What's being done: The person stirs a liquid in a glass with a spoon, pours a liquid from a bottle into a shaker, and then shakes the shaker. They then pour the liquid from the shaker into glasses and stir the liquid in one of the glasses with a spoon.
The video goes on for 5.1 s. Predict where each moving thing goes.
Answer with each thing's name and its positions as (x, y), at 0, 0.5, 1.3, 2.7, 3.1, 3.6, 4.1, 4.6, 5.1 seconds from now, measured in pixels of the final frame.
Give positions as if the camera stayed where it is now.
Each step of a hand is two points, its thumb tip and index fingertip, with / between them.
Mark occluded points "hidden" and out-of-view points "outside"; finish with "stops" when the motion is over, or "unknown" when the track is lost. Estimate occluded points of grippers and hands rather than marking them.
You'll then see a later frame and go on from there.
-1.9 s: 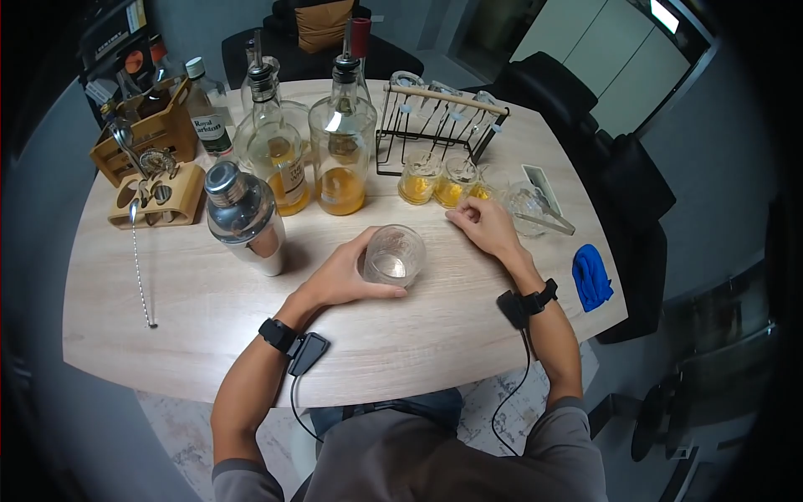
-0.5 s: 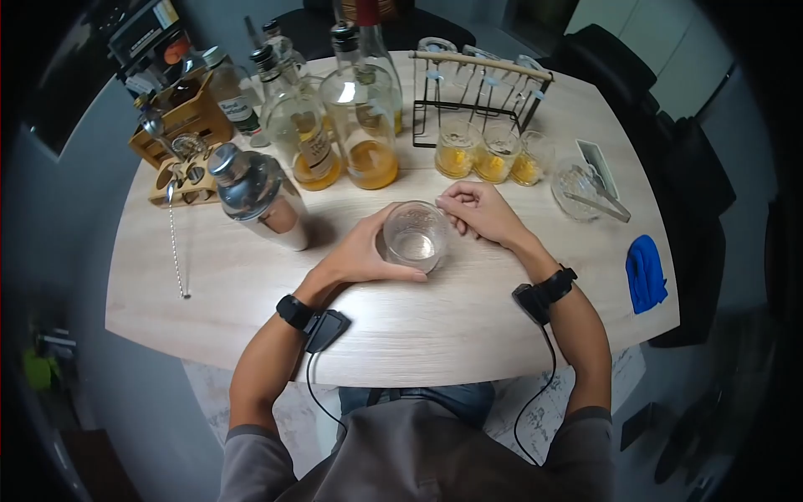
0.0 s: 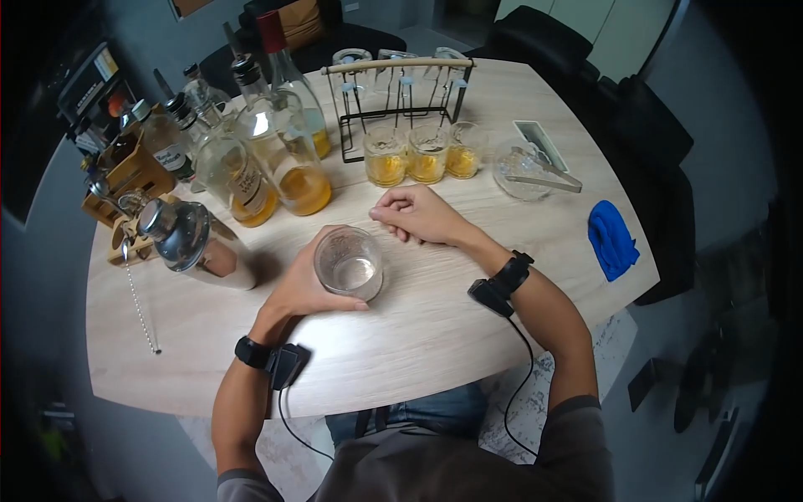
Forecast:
clear textured drinking glass: (350, 265) (357, 235) (367, 219) (457, 194) stops
steel shaker cup: (216, 257) (216, 257) (216, 257) (260, 259) (312, 252) (314, 261) (316, 268) (324, 267) (325, 272)
domed steel shaker lid: (173, 230) (173, 230) (173, 230) (238, 216) (294, 201) (296, 208) (298, 216) (307, 212) (309, 219)
left hand: (367, 312)/(356, 235) (373, 277)/(340, 214) (260, 255)/(234, 236) (288, 265)/(247, 211) (349, 263)/(317, 194) (345, 274)/(326, 206) (343, 288)/(337, 216) (350, 288)/(333, 205) (347, 299)/(343, 221)
right hand: (372, 214)/(377, 221) (375, 212)/(376, 218) (360, 262)/(367, 188) (370, 192)/(379, 112) (253, 265)/(259, 138) (275, 258)/(259, 206) (282, 269)/(256, 215) (276, 259)/(264, 214) (287, 261)/(276, 233)

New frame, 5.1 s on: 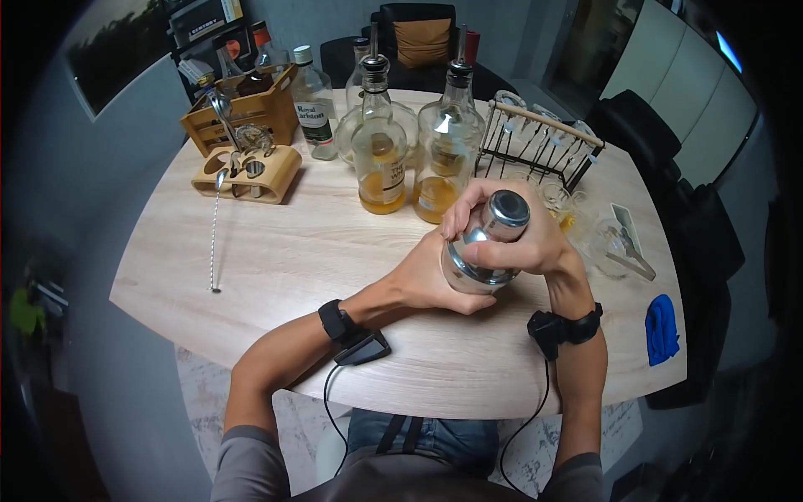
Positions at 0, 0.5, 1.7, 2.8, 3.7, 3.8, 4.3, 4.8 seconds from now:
steel shaker cup: (468, 279) (471, 289) (462, 274) (460, 259) (460, 263) (460, 264) (461, 266) (468, 246)
domed steel shaker lid: (494, 227) (494, 236) (482, 211) (477, 213) (480, 216) (481, 218) (482, 220) (559, 180)
left hand: (488, 308)/(498, 241) (490, 316)/(501, 244) (497, 294)/(481, 210) (478, 298)/(465, 203) (484, 295)/(473, 205) (487, 295)/(481, 207) (482, 299)/(471, 215) (485, 293)/(472, 215)
right hand: (472, 255)/(463, 227) (465, 254)/(458, 231) (441, 260)/(476, 154) (448, 251)/(475, 141) (459, 257)/(473, 147) (462, 261)/(473, 148) (456, 258)/(471, 151) (520, 203)/(558, 134)

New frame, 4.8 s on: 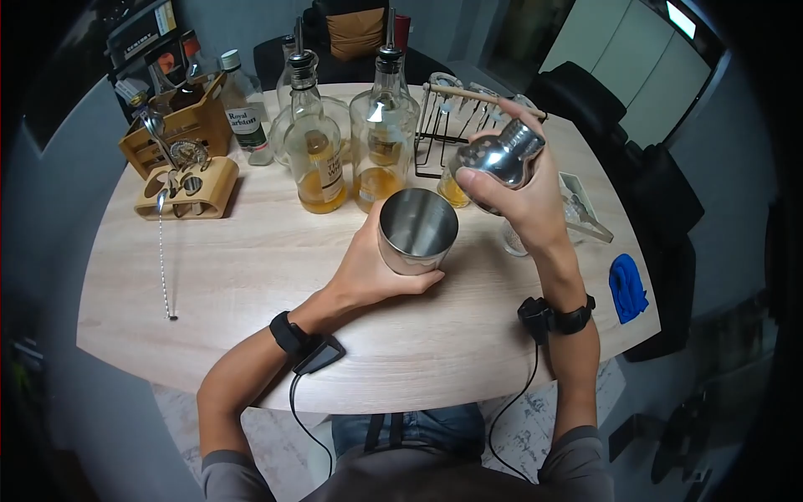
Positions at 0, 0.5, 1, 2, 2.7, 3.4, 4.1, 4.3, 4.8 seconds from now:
domed steel shaker lid: (502, 156) (471, 233) (462, 247) (463, 257) stops
metal ice tongs: (590, 225) (590, 225) (590, 225) (578, 216) (579, 215) (588, 212) (585, 204) (592, 201) (588, 155)
ice cube: hidden hidden hidden hidden hidden hidden hidden (572, 201) (554, 143)
right hand: (463, 184)/(497, 109) (442, 260)/(468, 200) (434, 273)/(460, 215) (588, 224)/(600, 206) (575, 230)/(591, 216) (595, 226)/(601, 215) (595, 213)/(597, 204) (601, 209)/(603, 203) (600, 174)/(601, 160)

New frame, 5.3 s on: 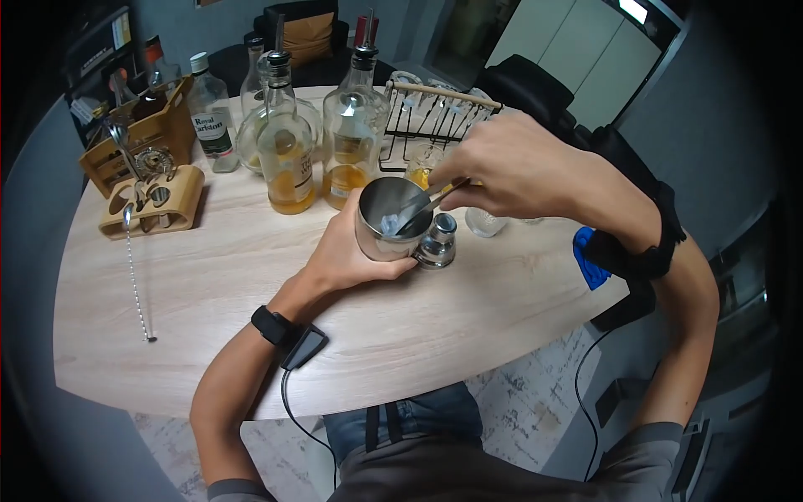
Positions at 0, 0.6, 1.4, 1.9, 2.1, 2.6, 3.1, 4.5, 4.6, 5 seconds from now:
steel shaker cup: (393, 221) (390, 220) (390, 218) (388, 218) (387, 218) (388, 219) (385, 219) (379, 228) stops
metal ice tongs: (429, 202) (406, 211) (523, 132) (543, 186) (542, 194) (546, 201) stops
left hand: (412, 266)/(391, 194) (412, 266)/(388, 193) (410, 265)/(389, 193) (409, 265)/(388, 194) (409, 266)/(389, 194) (409, 266)/(388, 195) (408, 266)/(390, 197) (359, 208)/(365, 173) (352, 190)/(358, 162) (368, 101)/(331, 64)
right hand: (457, 203)/(453, 186) (435, 205)/(436, 189) (537, 156)/(536, 126) (546, 199)/(553, 186) (543, 210)/(550, 194) (548, 181)/(552, 170) (446, 244)/(441, 208) (380, 287)/(376, 222) (383, 288)/(378, 223) (387, 290)/(379, 224)

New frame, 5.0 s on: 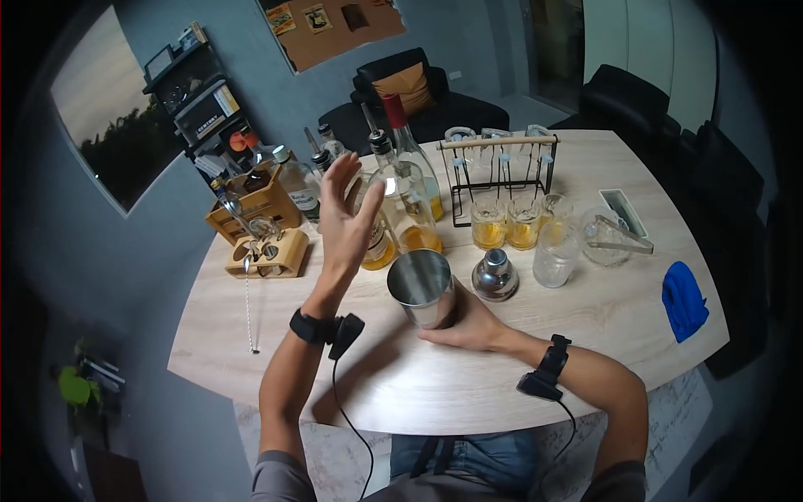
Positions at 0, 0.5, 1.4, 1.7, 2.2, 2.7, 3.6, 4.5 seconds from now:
steel shaker cup: (423, 289) (421, 287) (428, 293) (427, 305) (429, 324) (428, 314) (426, 312) (425, 295)
clear bottle of amber liquid with pour spout: (406, 206) (407, 206) (414, 211) (410, 220) (365, 259) (329, 283) (325, 281) (316, 284)
left hand: (380, 185)/(351, 157) (418, 174)/(380, 151) (415, 150)/(403, 157) (404, 159)/(404, 172) (345, 203)/(347, 206) (307, 225)/(315, 227) (319, 288)/(281, 237) (347, 311)/(309, 251)
right hand: (422, 339)/(430, 280) (423, 337)/(431, 279) (429, 339)/(431, 283) (429, 343)/(429, 286) (432, 355)/(419, 299) (430, 350)/(422, 297) (431, 351)/(422, 295) (429, 340)/(430, 285)

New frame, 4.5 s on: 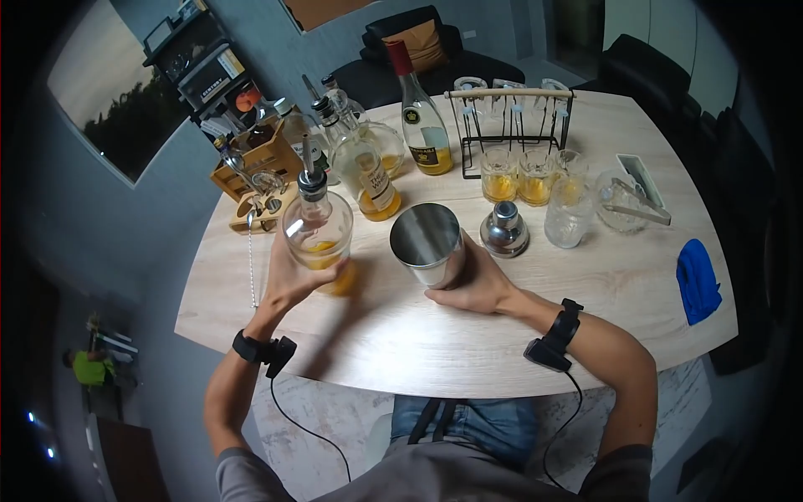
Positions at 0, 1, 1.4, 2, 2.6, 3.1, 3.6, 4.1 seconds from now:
clear bottle of amber liquid with pour spout: (317, 235) (291, 237) (285, 239) (277, 236) (273, 230) (270, 224) stops
left hand: (346, 262)/(309, 200) (300, 271)/(293, 201) (291, 268)/(292, 202) (285, 267)/(289, 199) (282, 264)/(290, 192) (280, 259)/(289, 186) stops

